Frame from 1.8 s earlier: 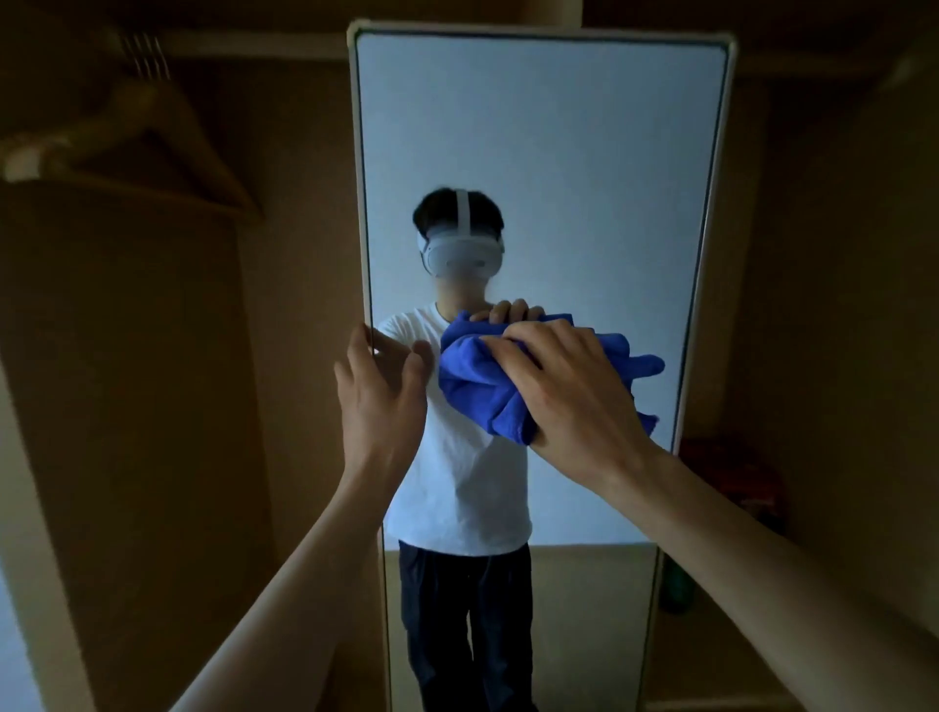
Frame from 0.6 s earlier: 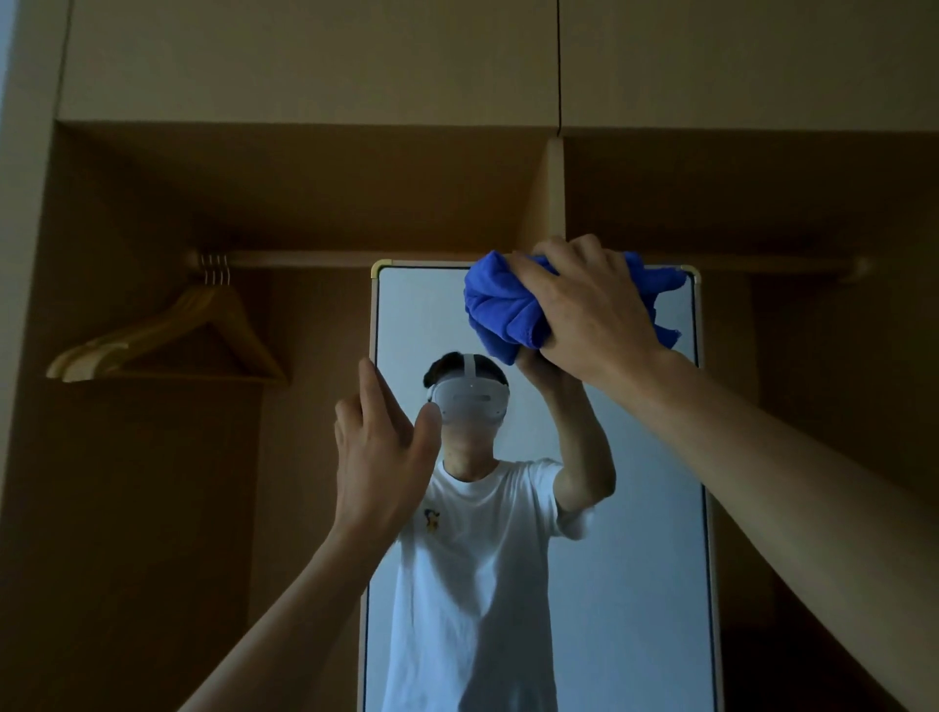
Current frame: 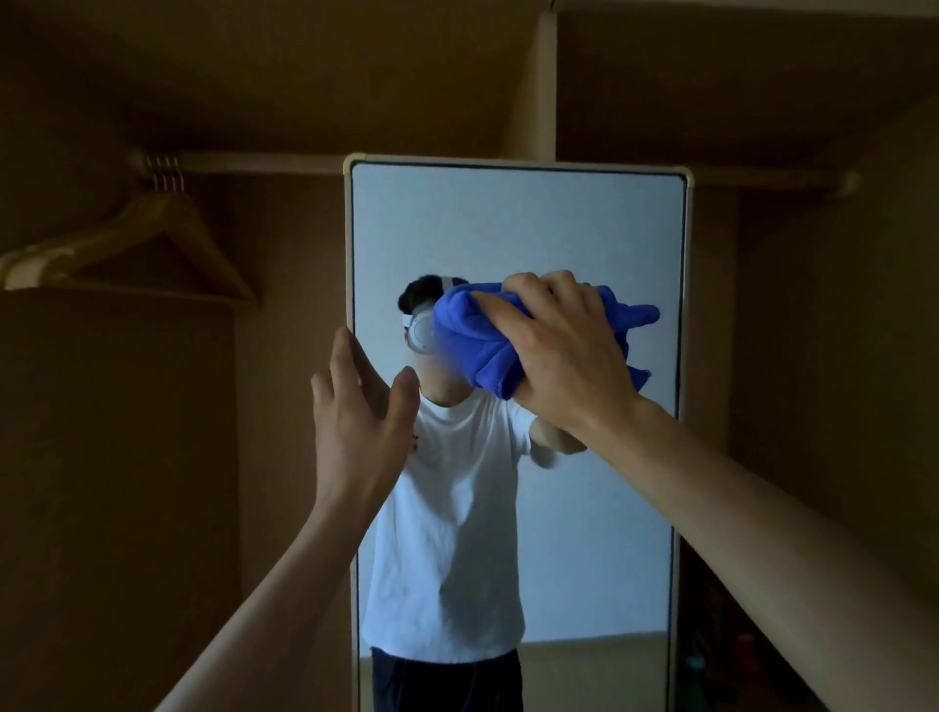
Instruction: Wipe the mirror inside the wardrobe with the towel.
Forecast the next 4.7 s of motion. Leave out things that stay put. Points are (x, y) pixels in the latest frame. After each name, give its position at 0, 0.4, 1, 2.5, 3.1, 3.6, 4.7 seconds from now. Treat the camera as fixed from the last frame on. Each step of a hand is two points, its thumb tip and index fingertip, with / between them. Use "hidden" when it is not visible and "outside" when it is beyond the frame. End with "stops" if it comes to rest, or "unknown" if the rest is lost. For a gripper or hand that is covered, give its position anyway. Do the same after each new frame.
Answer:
blue towel: (525, 338) (528, 442) (538, 494) outside outside outside outside
left hand: (405, 371)/(340, 325) (412, 427)/(342, 379) (486, 547)/(451, 456) outside outside outside outside
right hand: (502, 354)/(487, 299) (516, 457)/(489, 404) (502, 509)/(495, 447) outside outside outside outside

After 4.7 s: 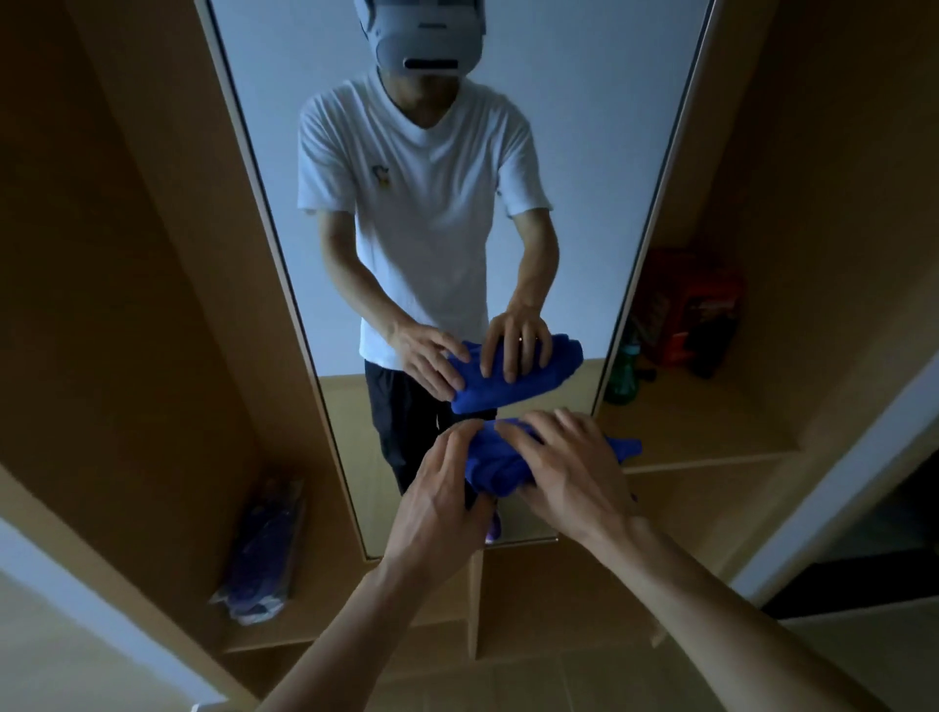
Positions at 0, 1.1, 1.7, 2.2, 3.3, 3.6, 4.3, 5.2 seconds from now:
blue towel: (534, 455) (684, 4) outside outside outside outside (641, 33) (581, 310)
left hand: (486, 488)/(481, 420) (543, 87)/outside outside outside outside outside (578, 96)/outside (542, 344)/(525, 290)
right hand: (522, 478)/(506, 427) (657, 63)/outside outside outside outside outside (619, 80)/outside (579, 328)/(556, 284)

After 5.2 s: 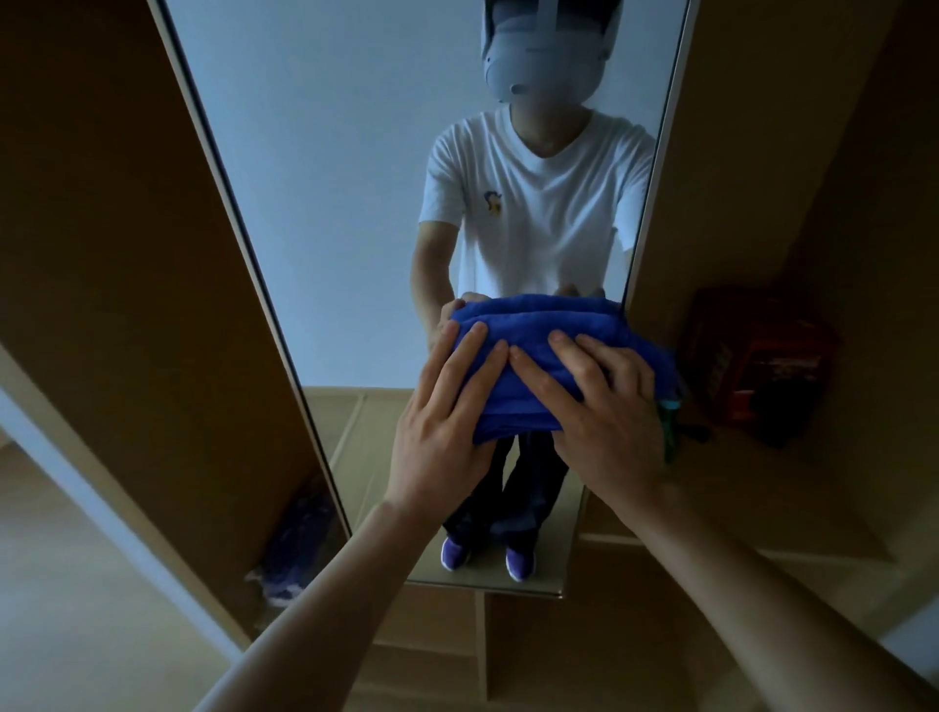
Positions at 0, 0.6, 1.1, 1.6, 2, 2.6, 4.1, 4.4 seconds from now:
blue towel: (552, 373) (519, 473) (517, 551) (525, 603) (529, 619) (510, 570) (403, 4) outside
left hand: (506, 404)/(491, 347) (475, 499)/(474, 454) (472, 583)/(478, 534) (480, 633)/(489, 589) (491, 635)/(504, 594) (483, 581)/(490, 531) outside outside
right hand: (555, 390)/(523, 343) (522, 480)/(495, 454) (520, 549)/(495, 532) (532, 605)/(506, 584) (540, 644)/(512, 604) (507, 598)/(503, 544) (375, 4)/outside outside

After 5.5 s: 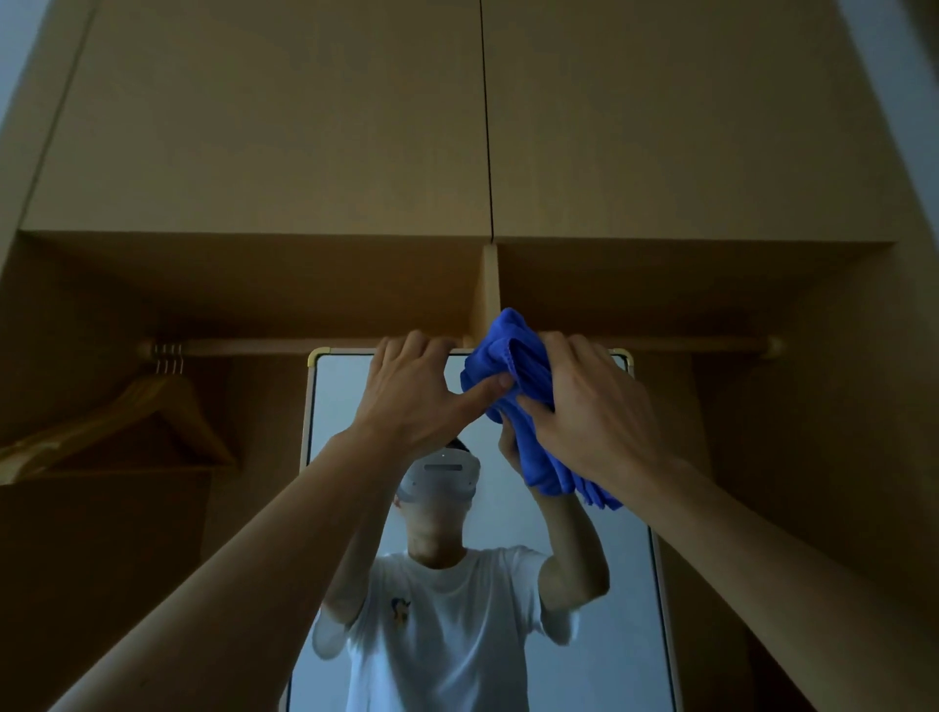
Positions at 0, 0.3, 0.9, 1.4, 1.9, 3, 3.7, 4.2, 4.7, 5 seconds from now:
blue towel: (536, 405) (540, 391) (620, 330) (505, 339) (563, 342) (467, 343) (369, 346) (392, 345) (327, 349) (322, 366)
left hand: (509, 377)/(456, 348) (512, 367)/(455, 339) (491, 364)/(456, 336) (488, 367)/(467, 354) (447, 366)/(433, 319) (365, 367)/(342, 326) (348, 400)/(315, 340) (335, 426)/(313, 352) (340, 442)/(297, 364) (325, 494)/(307, 427)
right hand: (518, 394)/(533, 346) (531, 381)/(543, 331) (600, 312)/(621, 282) (486, 320)/(502, 293) (543, 320)/(562, 297) (448, 321)/(464, 292) (347, 322)/(368, 297) (373, 323)/(389, 302) (312, 334)/(319, 307) (310, 366)/(276, 318)

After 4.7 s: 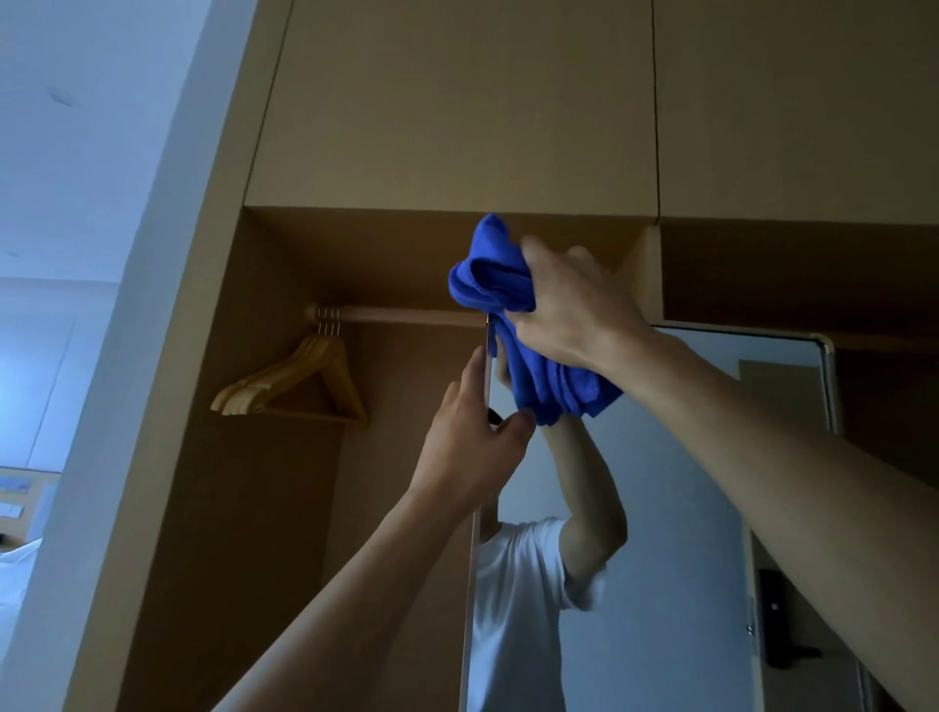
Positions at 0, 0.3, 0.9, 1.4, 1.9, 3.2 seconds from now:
blue towel: (525, 320) (518, 335) (497, 465) (504, 370) (493, 503) (487, 635)
left hand: (531, 406)/(487, 333) (522, 451)/(497, 390) (509, 540)/(499, 525) (510, 577)/(492, 537) (506, 594)/(491, 560) outside
right hand: (513, 306)/(522, 281) (508, 335)/(482, 289) (497, 480)/(475, 439) (502, 367)/(486, 333) (501, 517)/(474, 474) (490, 673)/(472, 609)

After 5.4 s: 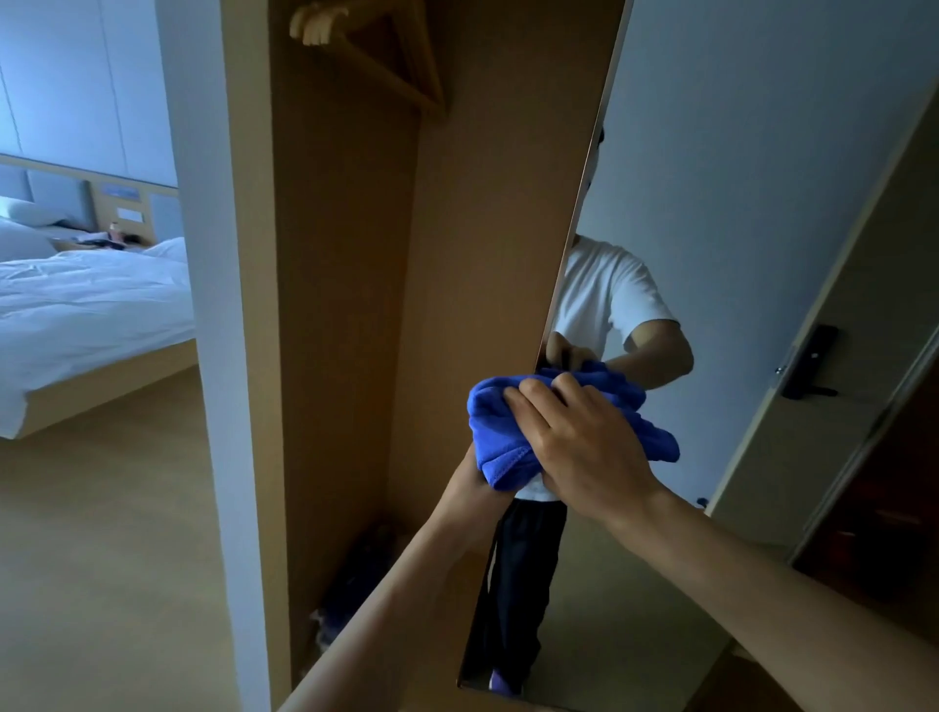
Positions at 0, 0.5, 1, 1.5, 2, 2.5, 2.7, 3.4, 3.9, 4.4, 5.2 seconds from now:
blue towel: (550, 432) (562, 395) (540, 502) (553, 475) (531, 568) (533, 565) (520, 605) (529, 610) (501, 685) (528, 635) (524, 670)
right hand: (549, 437)/(519, 393) (562, 390)/(529, 351) (521, 502)/(494, 474) (519, 474)/(490, 449) (507, 603)/(488, 563) (505, 590)/(485, 553) (489, 622)/(471, 579) (492, 622)/(477, 579) (477, 707)/(457, 666) (485, 647)/(476, 603) (501, 686)/(479, 643)

